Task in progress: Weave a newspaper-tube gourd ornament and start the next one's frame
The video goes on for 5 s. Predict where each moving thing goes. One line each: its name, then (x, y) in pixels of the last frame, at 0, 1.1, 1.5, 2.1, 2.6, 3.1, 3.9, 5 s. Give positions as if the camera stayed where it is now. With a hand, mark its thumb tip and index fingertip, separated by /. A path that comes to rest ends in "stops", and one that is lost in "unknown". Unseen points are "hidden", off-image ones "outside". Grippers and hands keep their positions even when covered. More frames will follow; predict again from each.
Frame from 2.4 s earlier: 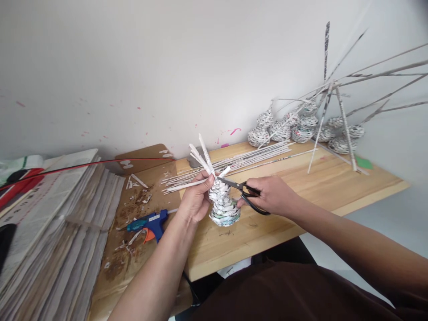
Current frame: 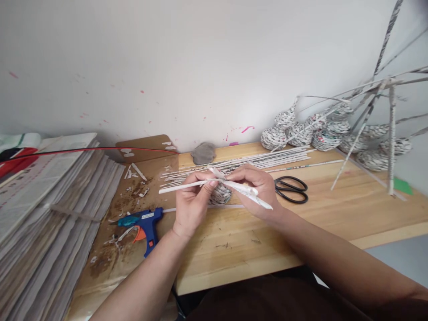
woven newspaper gourd with loose tube ends: (220, 192) (222, 195) (225, 191) (221, 191) (229, 194) (224, 195) (221, 194) (220, 195)
left hand: (218, 180)/(217, 182) (221, 183)/(222, 182) (221, 185)/(226, 178) (219, 184)/(220, 176) (224, 186)/(225, 178) (220, 183)/(222, 179) (216, 178)/(219, 176) (221, 179)/(216, 173)
right hand: (226, 184)/(225, 183) (227, 184)/(227, 186) (230, 180)/(232, 181) (226, 190)/(219, 185) (227, 180)/(228, 179) (225, 181)/(228, 180) (214, 175)/(218, 177) (215, 173)/(223, 172)

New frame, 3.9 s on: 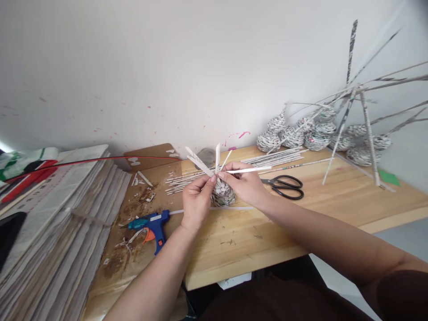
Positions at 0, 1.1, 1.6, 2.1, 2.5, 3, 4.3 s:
left hand: (217, 178)/(219, 177) (221, 178)/(217, 174) (216, 176)/(212, 173) (209, 172)/(209, 174) (212, 173)/(209, 176) (210, 172)/(208, 176) (218, 177)/(216, 179)

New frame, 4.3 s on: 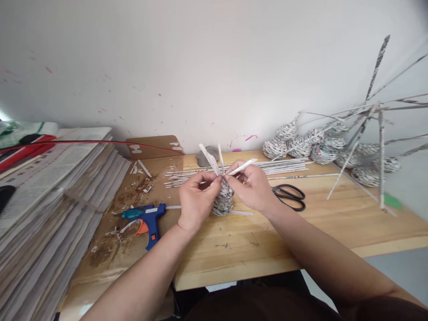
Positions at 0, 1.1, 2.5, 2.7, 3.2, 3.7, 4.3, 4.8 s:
left hand: (222, 177)/(220, 179) (226, 181)/(218, 177) (224, 179)/(223, 178) (225, 182)/(224, 178) (223, 178)/(220, 176) (222, 180)/(218, 175) (222, 179)/(219, 177) (229, 184)/(221, 179)

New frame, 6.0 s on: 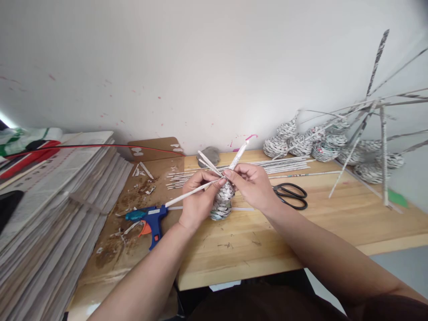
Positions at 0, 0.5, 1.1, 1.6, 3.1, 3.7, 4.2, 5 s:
woven newspaper gourd with loose tube ends: (223, 200) (223, 203) (219, 208) (221, 208) (215, 208) (222, 204) (220, 207) (224, 208)
left hand: (225, 180)/(220, 183) (225, 180)/(224, 179) (225, 179)/(221, 178) (223, 178)/(218, 177) (220, 177)/(215, 176) (223, 177)/(219, 175) stops

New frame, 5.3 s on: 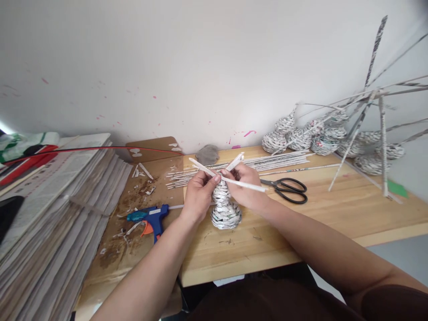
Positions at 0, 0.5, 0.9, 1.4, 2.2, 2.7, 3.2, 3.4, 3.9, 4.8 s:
woven newspaper gourd with loose tube ends: (224, 207) (225, 213) (233, 215) (235, 210) (229, 216) (228, 218) (227, 213) (225, 206) stops
left hand: (223, 176)/(219, 175) (228, 186)/(230, 186) (233, 192)/(234, 190) (230, 186)/(224, 179) (228, 182)/(225, 179) (231, 185)/(226, 178) (224, 178)/(221, 182) (219, 174)/(215, 179) (218, 173)/(215, 175) (217, 172)/(215, 174)
right hand: (222, 171)/(224, 176) (221, 176)/(231, 178) (223, 175)/(234, 181) (223, 174)/(232, 181) (226, 165)/(228, 176) (222, 171)/(220, 174) (222, 172)/(216, 173) (218, 179)/(213, 180) (217, 176)/(218, 177) (217, 176)/(218, 174)

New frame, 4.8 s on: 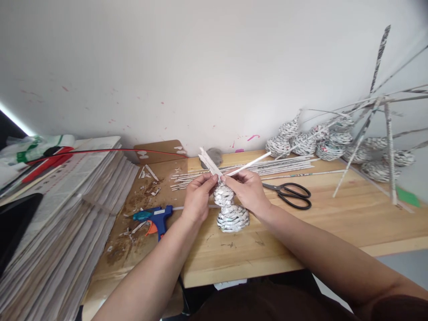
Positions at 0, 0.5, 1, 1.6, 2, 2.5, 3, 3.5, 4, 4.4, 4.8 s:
woven newspaper gourd with loose tube ends: (229, 208) (229, 206) (229, 205) (230, 204) (227, 206) (227, 204) (229, 206) (227, 208) (223, 211) (221, 218) (221, 217)
left hand: (221, 176)/(218, 177) (220, 175)/(216, 176) (221, 175)/(216, 176) (222, 179)/(217, 174) (222, 182)/(216, 178) (221, 177)/(217, 176) (222, 177)/(222, 176) (222, 177)/(216, 177) (223, 181)/(217, 173) stops

